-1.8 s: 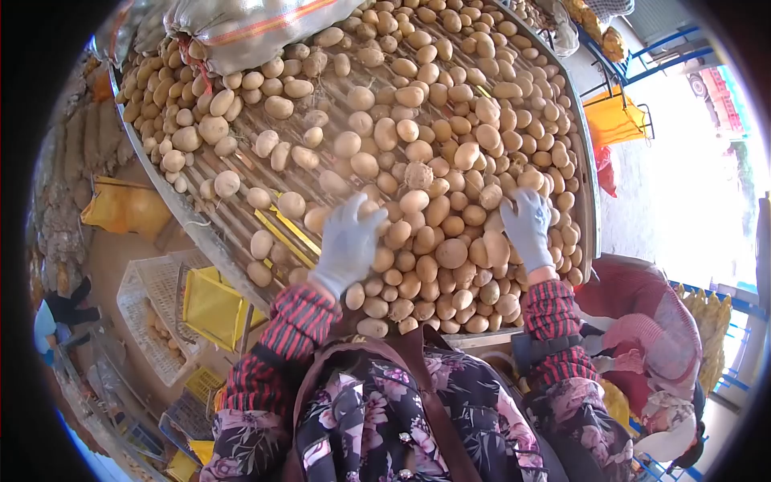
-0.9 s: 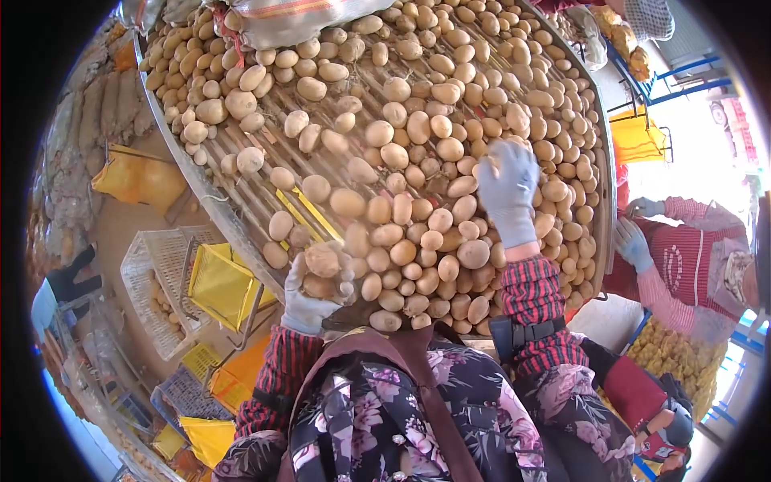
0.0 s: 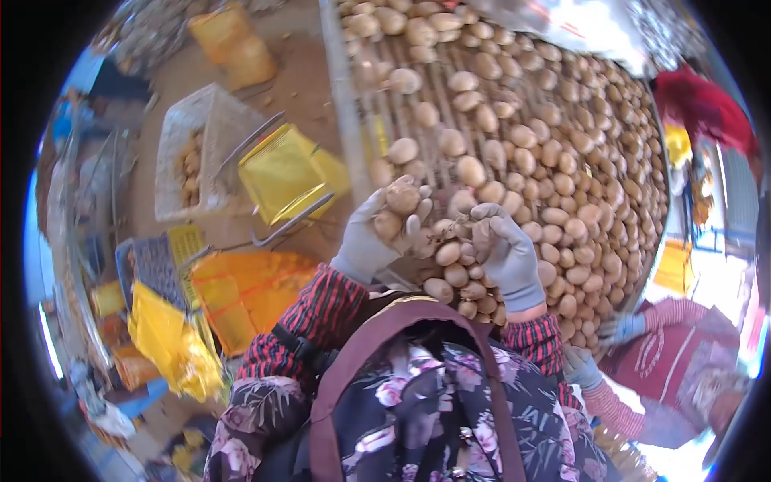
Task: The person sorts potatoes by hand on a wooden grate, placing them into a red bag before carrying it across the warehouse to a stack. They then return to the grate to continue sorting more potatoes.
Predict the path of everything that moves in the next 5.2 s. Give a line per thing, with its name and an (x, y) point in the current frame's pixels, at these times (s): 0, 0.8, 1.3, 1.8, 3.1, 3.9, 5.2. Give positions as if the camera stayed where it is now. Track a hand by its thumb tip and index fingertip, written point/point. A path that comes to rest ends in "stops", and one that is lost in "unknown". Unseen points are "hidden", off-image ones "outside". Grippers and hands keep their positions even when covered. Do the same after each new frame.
handful of smooth potatoes: hidden hidden hidden (553, 276) (490, 223) (234, 322) hidden
left hand: (377, 191)/(407, 178) (270, 232)/(250, 218) (542, 256)/(563, 226) (562, 266)/(554, 264) (475, 184)/(502, 194) (236, 312)/(230, 313) (585, 106)/(593, 92)
right hand: (492, 221)/(481, 209) (462, 274)/(478, 242) (576, 296)/(598, 290) (594, 285)/(608, 273) (566, 221)/(577, 202) (460, 219)/(464, 202) (596, 93)/(600, 89)

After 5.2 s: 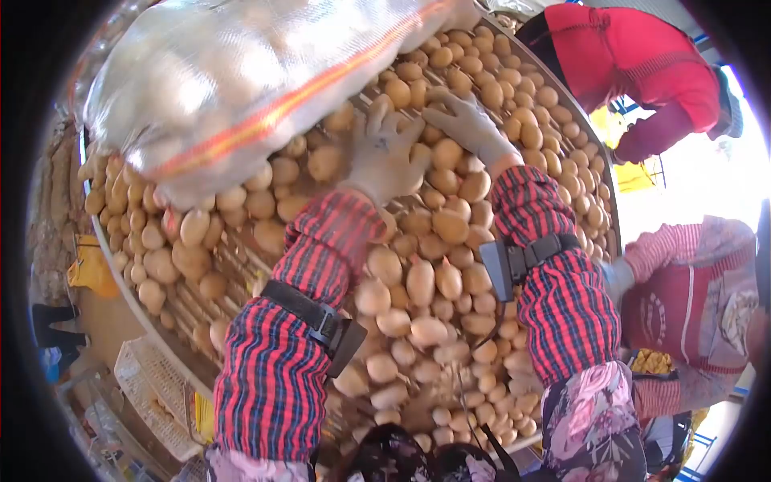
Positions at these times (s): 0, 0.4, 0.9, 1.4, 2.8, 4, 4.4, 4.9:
round blemished potato: hidden hidden hidden hidden (483, 476) (411, 449) outside hidden
round tan potato: hidden hidden hidden hidden hidden (534, 384) (459, 479) (381, 479)
left hand: (421, 154)/(419, 120) (479, 349)/(486, 312) (462, 440)/(487, 415) (415, 432)/(416, 414) outside/(489, 466) (396, 457)/(405, 431) outside/(351, 480) outside/(279, 481)
right hand: (425, 118)/(429, 96) (498, 300)/(498, 274) (499, 422)/(519, 398) (555, 371)/(572, 352) (492, 473)/(487, 469) (539, 385)/(531, 366) (451, 473)/(442, 474) (379, 481)/(361, 467)

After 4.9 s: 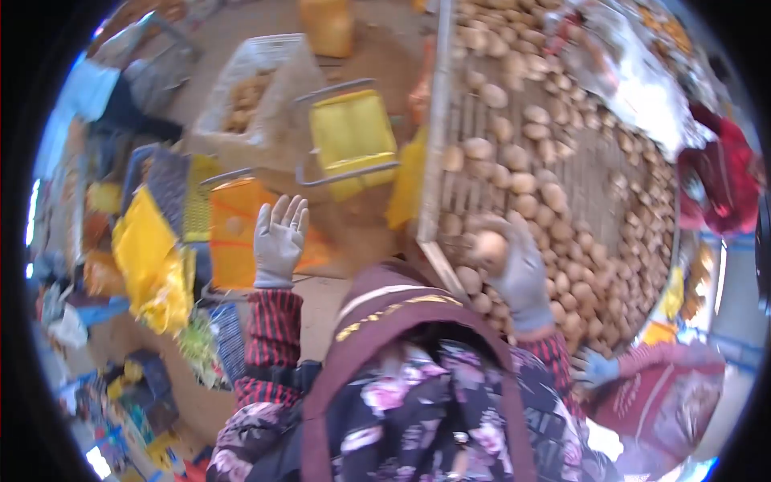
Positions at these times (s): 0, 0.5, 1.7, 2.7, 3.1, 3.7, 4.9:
round tan potato: (488, 249) (352, 190) hidden hidden hidden hidden hidden
left hand: (264, 209)/(285, 198) (336, 168)/(351, 170) (488, 159)/(486, 123) (531, 19)/(534, 4) (560, 47)/(563, 29) (487, 25)/(501, 25) (542, 145)/(562, 174)
right hand: (493, 244)/(491, 219) (561, 267)/(551, 254) (537, 169)/(555, 144) (612, 96)/(614, 106) (573, 98)/(584, 97) (482, 53)/(494, 40) (610, 256)/(579, 219)

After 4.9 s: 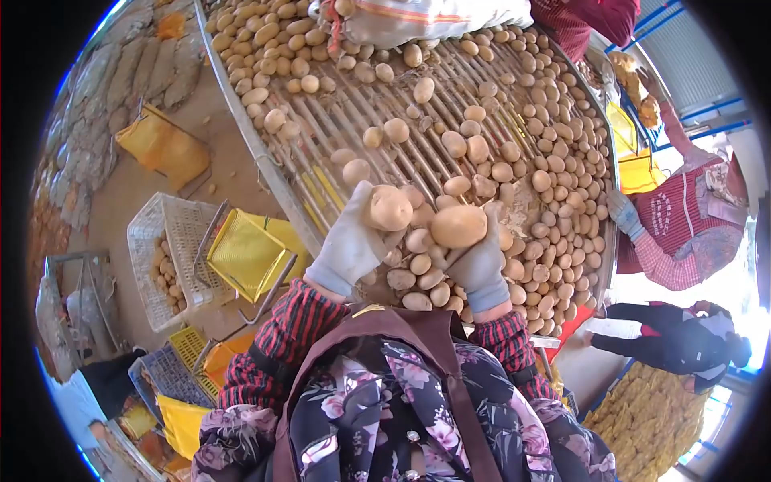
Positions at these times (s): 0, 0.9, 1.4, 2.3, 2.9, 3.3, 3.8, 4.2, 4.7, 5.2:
white woven potato sack with orange stripes: (422, 17) (422, 17) (422, 17) outside outside outside outside outside (451, 28) (450, 67)
large oblong potato: (389, 208) (376, 259) (312, 286) hidden hidden hidden hidden hidden hidden hidden
large oval potato: (459, 227) (450, 270) (331, 266) hidden hidden hidden hidden hidden hidden hidden
left hand: (365, 185)/(399, 186) (341, 243)/(375, 237) (274, 265)/(304, 249) (363, 9)/outside (317, 64)/(313, 43) (324, 36)/(319, 18) (355, 22)/(349, 17) outside (402, 103)/(404, 90) (325, 76)/(322, 63)
right hand: (493, 205)/(436, 210) (457, 285)/(441, 240) (345, 302)/(344, 241) (393, 259)/(399, 233) (444, 205)/(451, 198) (397, 207)/(399, 197) (408, 208)/(410, 202) (417, 95)/(424, 75) (503, 73)/(506, 79) (501, 158)/(492, 145)

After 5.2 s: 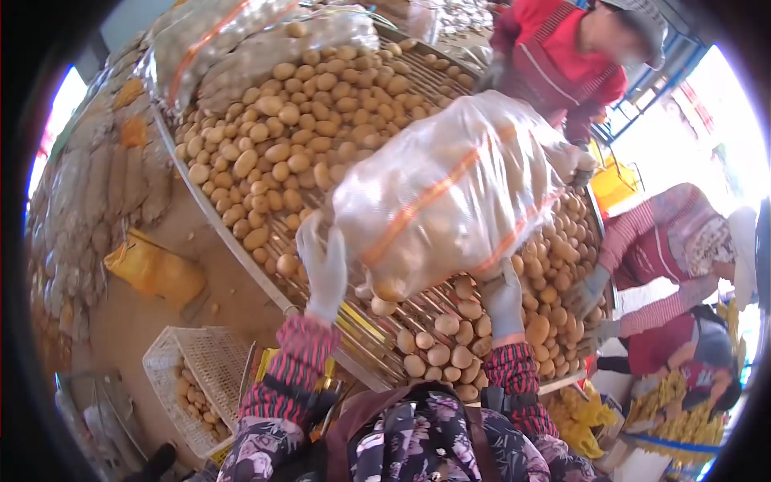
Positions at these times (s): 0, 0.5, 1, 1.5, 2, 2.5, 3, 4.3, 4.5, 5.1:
white woven potato sack with orange stripes: (452, 195) (465, 174) (512, 171) (479, 163) (515, 153) (601, 157) (541, 162) hidden hidden hidden
left hand: (341, 232)/(332, 216) (349, 185)/(368, 180) (410, 167)/(422, 162) (435, 214)/(417, 205) (412, 181)/(419, 187) outside outside (598, 394)/(599, 383) (584, 383)/(572, 376) (575, 387)/(567, 389)
right hand: (507, 259)/(494, 245) (495, 264)/(491, 257) (492, 263)/(458, 258) (463, 243)/(450, 245) (475, 246)/(470, 253) (553, 228)/(519, 225) (625, 251)/(594, 244) (575, 390)/(569, 399) (563, 399)/(562, 402) (607, 333)/(605, 329)

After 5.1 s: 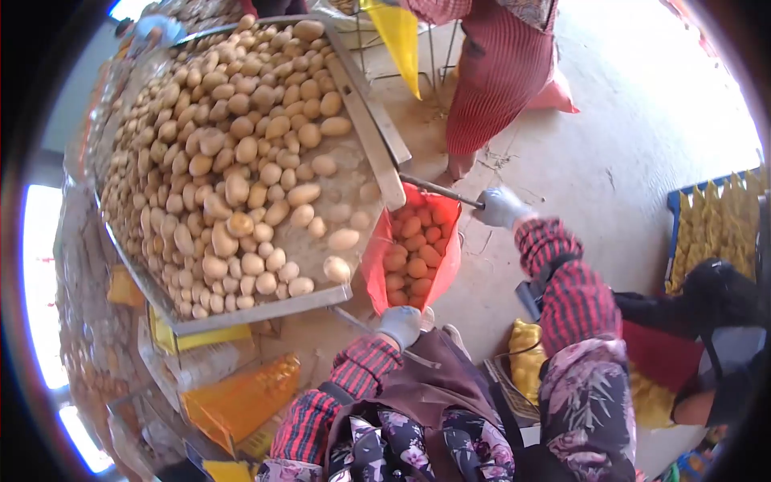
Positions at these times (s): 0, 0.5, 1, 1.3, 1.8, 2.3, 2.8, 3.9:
red bag of potatoes: (413, 251) (416, 259) (428, 248) (426, 247) (457, 267) (478, 393) (424, 477) outside
left hand: (420, 320)/(413, 322) (433, 319)/(431, 320) (374, 250)/(344, 250) (361, 220)/(354, 224) (436, 259)/(442, 267) (421, 364)/(416, 376) (438, 456)/(429, 458) outside
right hand: (481, 216)/(481, 210) (469, 258)/(492, 237) (479, 299)/(470, 291) (478, 299)/(469, 291) (529, 285)/(524, 291) (483, 426)/(477, 428) outside outside

